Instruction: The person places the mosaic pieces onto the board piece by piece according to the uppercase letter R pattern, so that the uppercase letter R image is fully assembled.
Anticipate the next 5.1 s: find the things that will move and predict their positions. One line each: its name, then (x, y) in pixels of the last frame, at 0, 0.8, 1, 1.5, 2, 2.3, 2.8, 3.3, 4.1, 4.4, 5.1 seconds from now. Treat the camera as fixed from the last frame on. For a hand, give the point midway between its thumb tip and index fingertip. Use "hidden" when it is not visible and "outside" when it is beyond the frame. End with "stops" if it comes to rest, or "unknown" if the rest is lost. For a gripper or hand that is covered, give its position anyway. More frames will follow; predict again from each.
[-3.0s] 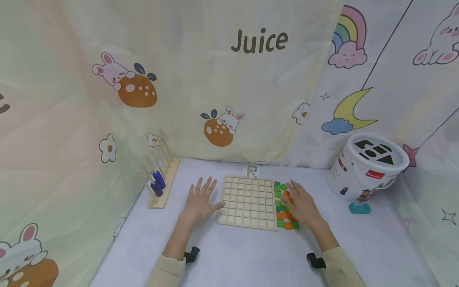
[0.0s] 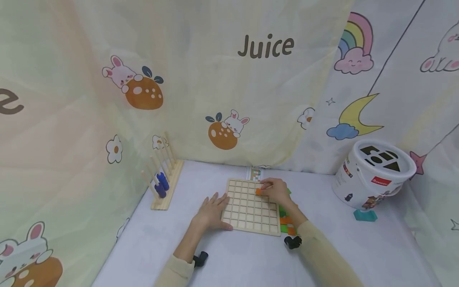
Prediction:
orange square tile: (258, 192) (245, 189) stops
light green square tile: (287, 191) (287, 191) (287, 191) (287, 191) (287, 191) (287, 191) (287, 190) (287, 190) (282, 185) (275, 186) (259, 188)
right hand: (262, 188) (248, 184) (246, 184) (248, 185) (262, 181) (275, 182) (290, 188) (292, 189) (286, 181) (277, 181) (262, 184)

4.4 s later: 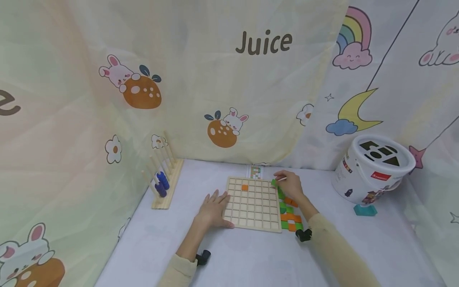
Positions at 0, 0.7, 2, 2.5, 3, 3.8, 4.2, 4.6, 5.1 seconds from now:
light green square tile: (275, 183) (259, 186) (251, 188) stops
orange square tile: (288, 201) (288, 201) (288, 201) (288, 201) (288, 201) (288, 201) (289, 200) (283, 196) (273, 189)
right hand: (277, 178) (262, 182) (255, 185) (262, 181) (277, 182) (288, 196) (289, 200) (286, 191) (277, 185)

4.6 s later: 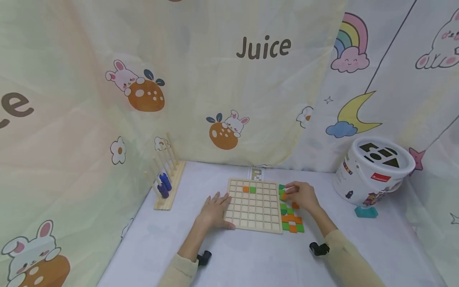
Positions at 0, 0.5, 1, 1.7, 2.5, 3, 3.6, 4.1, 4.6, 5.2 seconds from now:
orange square tile: (284, 197) (273, 191) (263, 190) stops
dark green triangle tile: (282, 187) (282, 187) (282, 187) (282, 187) (282, 187) (282, 187) (281, 187) (278, 184) (273, 187) (268, 191)
right hand: (287, 193) (278, 186) (266, 185) (262, 186) (279, 182) (283, 185) (283, 183) (280, 181) (278, 180) (269, 184)

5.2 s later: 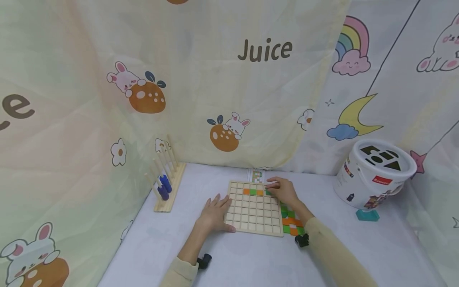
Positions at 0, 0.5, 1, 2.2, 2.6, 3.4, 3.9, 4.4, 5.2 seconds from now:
light green square tile: hidden hidden hidden (284, 195) (284, 195) (270, 193) (259, 193) (253, 197) (245, 197)
right hand: (269, 186) (268, 189) (270, 190) (286, 194) (287, 193) (274, 189) (264, 190) (256, 193) (247, 194)

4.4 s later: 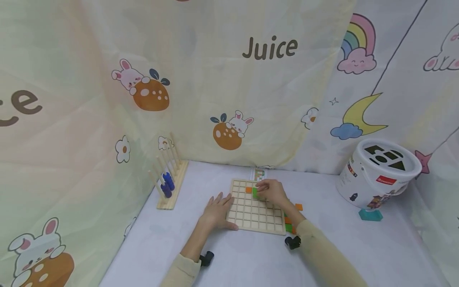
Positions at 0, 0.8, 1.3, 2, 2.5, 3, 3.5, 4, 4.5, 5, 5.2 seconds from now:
orange square tile: (299, 206) (299, 206) (299, 206) (299, 206) (299, 206) (299, 207) (298, 206) (288, 198) (270, 197) (258, 198) (255, 200)
right hand: (258, 191) (250, 193) (250, 195) (268, 192) (289, 194) (302, 205) (302, 204) (292, 195) (274, 193) (261, 194) (257, 195)

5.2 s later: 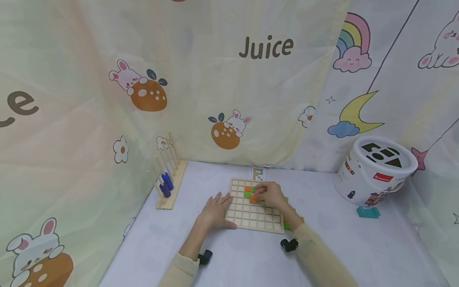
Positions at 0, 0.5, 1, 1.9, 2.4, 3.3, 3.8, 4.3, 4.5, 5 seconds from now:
light green square tile: (285, 199) (285, 199) (285, 199) (285, 199) (285, 200) (268, 195) (257, 198) (254, 202) stops
right hand: (256, 194) (249, 196) (251, 198) (285, 196) (289, 200) (272, 192) (260, 195) (256, 198) (256, 199) (263, 197)

